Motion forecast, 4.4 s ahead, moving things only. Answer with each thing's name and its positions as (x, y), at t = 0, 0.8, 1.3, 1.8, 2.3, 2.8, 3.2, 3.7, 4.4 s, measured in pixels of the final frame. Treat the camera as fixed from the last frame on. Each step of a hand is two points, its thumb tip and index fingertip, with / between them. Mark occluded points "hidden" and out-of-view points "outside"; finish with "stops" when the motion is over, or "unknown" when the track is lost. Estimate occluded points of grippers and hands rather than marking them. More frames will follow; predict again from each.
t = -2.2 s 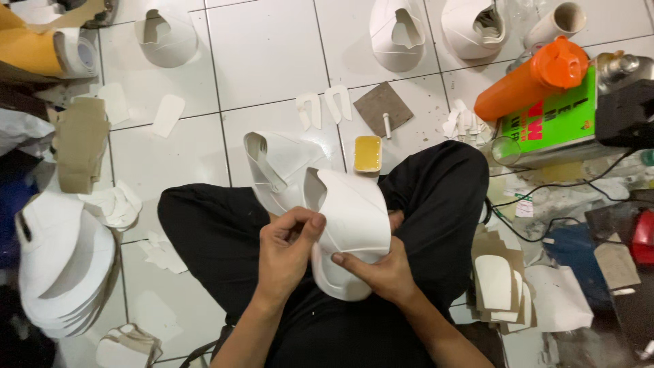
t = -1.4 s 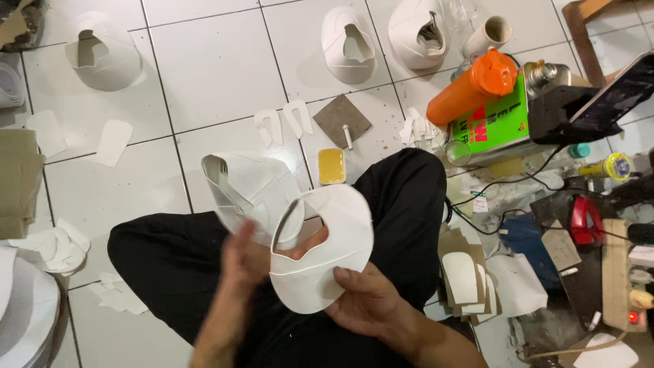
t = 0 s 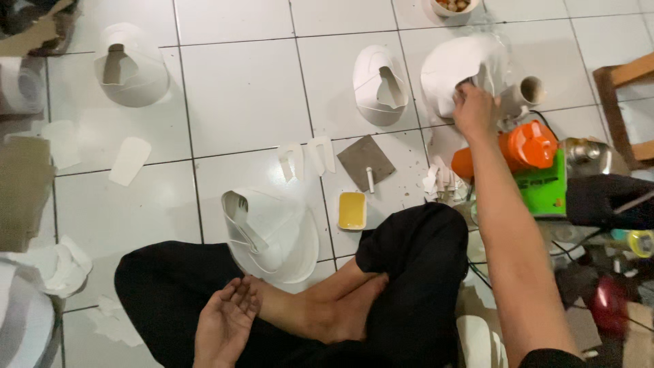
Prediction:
white shoe upper: (458, 72) (452, 95) stops
white shoe upper: (381, 85) (381, 85) (381, 85) (381, 82) (286, 189) (243, 293) (291, 312) (315, 331) (328, 333)
white U-shaped eyelet strip: (291, 159) (291, 159) (286, 162) (364, 136) (317, 189) outside outside outside outside
left hand: (233, 295)/(238, 288) (230, 304)/(239, 297) (228, 302)/(243, 292) (229, 295)/(246, 286) (190, 252)/(232, 230) (234, 319)/(237, 289) (277, 337)/(287, 322) outside/(319, 343) outside
right hand: (457, 98)/(455, 96) (421, 100)/(444, 87) (287, 156)/(290, 149) (371, 119)/(371, 123) (313, 255)/(315, 246) outside outside outside outside

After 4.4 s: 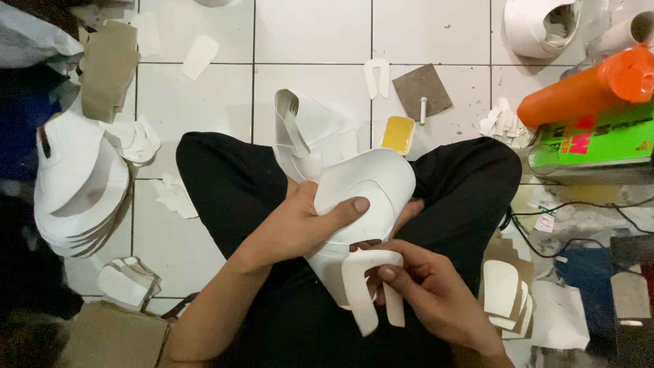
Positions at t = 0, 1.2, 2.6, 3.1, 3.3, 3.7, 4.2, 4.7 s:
white shoe upper: (360, 213) (373, 210) (382, 214) (379, 212) (379, 212) (368, 207) (370, 222) (368, 235)
white U-shaped eyelet strip: (370, 276) (376, 273) (380, 253) (386, 249) (388, 245) (402, 240) (395, 251) (390, 255)
left hand: (364, 208)/(359, 221) (373, 218)/(379, 225) (342, 248)/(350, 249) (360, 258)/(385, 216) (368, 256)/(364, 249) (362, 256)/(352, 253) (367, 270)/(363, 250) (369, 277)/(368, 265)
right hand: (382, 275)/(358, 259) (379, 266)/(378, 280) (371, 264)/(378, 254) (374, 258)/(383, 253) (379, 256)/(381, 253) (388, 250)/(400, 249) (392, 266)/(400, 258) (389, 269)/(408, 271)

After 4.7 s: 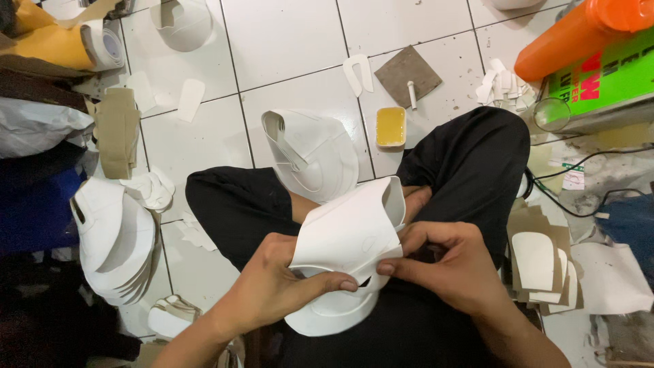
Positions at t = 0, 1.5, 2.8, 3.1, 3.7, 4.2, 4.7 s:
white shoe upper: (345, 248) (336, 246) (345, 252) (343, 249) (353, 242) (345, 251) (349, 232)
white U-shaped eyelet strip: (380, 261) (380, 262) (380, 266) (374, 269) (377, 257) (374, 259) (375, 247)
left hand: (354, 290)/(352, 278) (348, 282)/(346, 272) (356, 296)/(339, 294) (353, 297)/(337, 295) (365, 277)/(363, 260) (355, 282)/(327, 286) (356, 270)/(353, 261)
right hand: (382, 275)/(401, 273) (360, 272)/(361, 268) (386, 273)/(411, 268) (383, 264)/(389, 253) (364, 278)/(364, 243) (407, 226)/(411, 193) (373, 222)/(392, 191)

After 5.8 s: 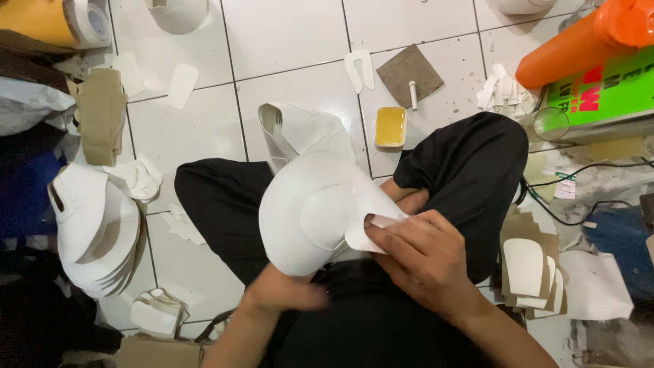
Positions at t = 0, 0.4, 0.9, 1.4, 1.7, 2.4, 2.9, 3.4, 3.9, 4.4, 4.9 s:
white shoe upper: (327, 213) (339, 218) (345, 216) (337, 216) (347, 211) (336, 211) (327, 203) (327, 203) (329, 205) (321, 214) (322, 217)
white U-shaped eyelet strip: (366, 227) (370, 245) (363, 246) (368, 239) (383, 255) (380, 243) (361, 218) (363, 218) (368, 218) (353, 237) (353, 240)
left hand: (332, 302)/(336, 235) (334, 235)/(347, 235) (339, 237)/(343, 261) (351, 247)/(352, 237) (356, 225)/(347, 213) (349, 223)/(321, 259) (337, 229)/(339, 246) (348, 237)/(347, 214) (339, 236)/(349, 215) (329, 242)/(337, 217) (334, 241)/(331, 268)
right hand: (370, 251)/(368, 237) (375, 249)/(369, 237) (375, 260)/(365, 243) (362, 301)/(358, 246) (367, 242)/(372, 226) (365, 226)/(368, 219) (359, 231)/(358, 223) (354, 230)/(353, 213) (368, 229)/(367, 218) (365, 252)/(356, 228) (355, 273)/(348, 235)

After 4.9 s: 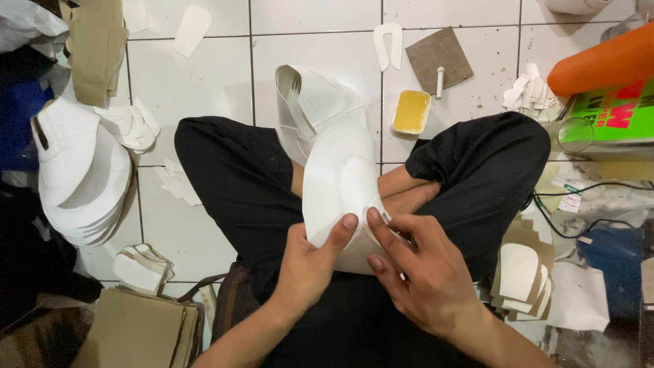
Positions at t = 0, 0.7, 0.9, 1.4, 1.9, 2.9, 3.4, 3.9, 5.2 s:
white shoe upper: (343, 198) (349, 197) (349, 197) (344, 189) (335, 182) (356, 182) (354, 228) (373, 177) (381, 221)
white U-shaped eyelet strip: (376, 227) (391, 239) (385, 239) (389, 233) (382, 219) (375, 215) (373, 207) (372, 201) hidden
left hand: (353, 225)/(345, 252) (362, 215)/(345, 239) (366, 215)/(354, 220) (373, 221)/(353, 205) (361, 206)/(345, 192) (359, 230)/(335, 252) (339, 233)/(354, 209) (343, 222)/(350, 190) (350, 185)/(341, 209)
right hand: (373, 262)/(373, 221) (376, 224)/(377, 225) (374, 226)/(375, 225) (386, 234)/(380, 224) (389, 237)/(383, 225) (369, 226)/(365, 231) (386, 250)/(387, 214) (397, 210)/(381, 192) (370, 248)/(378, 228)

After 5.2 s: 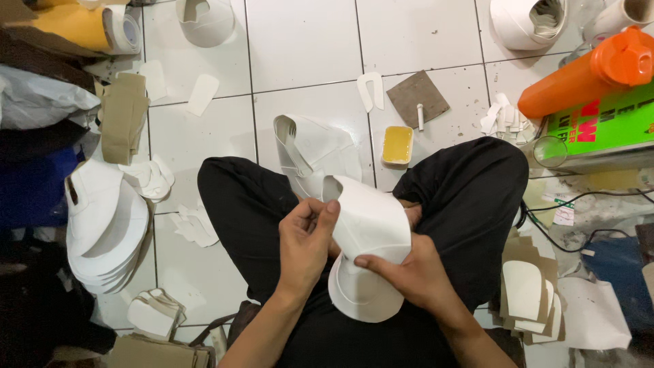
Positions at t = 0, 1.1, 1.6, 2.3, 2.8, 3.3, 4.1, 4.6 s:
white shoe upper: (368, 240) (384, 203) (360, 200) (361, 209) (383, 217) (369, 218) (355, 220) (347, 225)
left hand: (335, 208)/(330, 230) (362, 226)/(372, 220) (359, 216)/(331, 188) (343, 212)/(345, 192) (322, 212)/(293, 191) (342, 221)/(340, 233) (326, 217)/(337, 202) (352, 261)/(342, 209)
right hand: (362, 267)/(369, 249) (369, 220)/(383, 219) (371, 215)/(381, 208) (375, 218)/(378, 207) (368, 255)/(384, 231) (357, 263)/(361, 231) (395, 213)/(410, 182) (378, 223)/(382, 220)

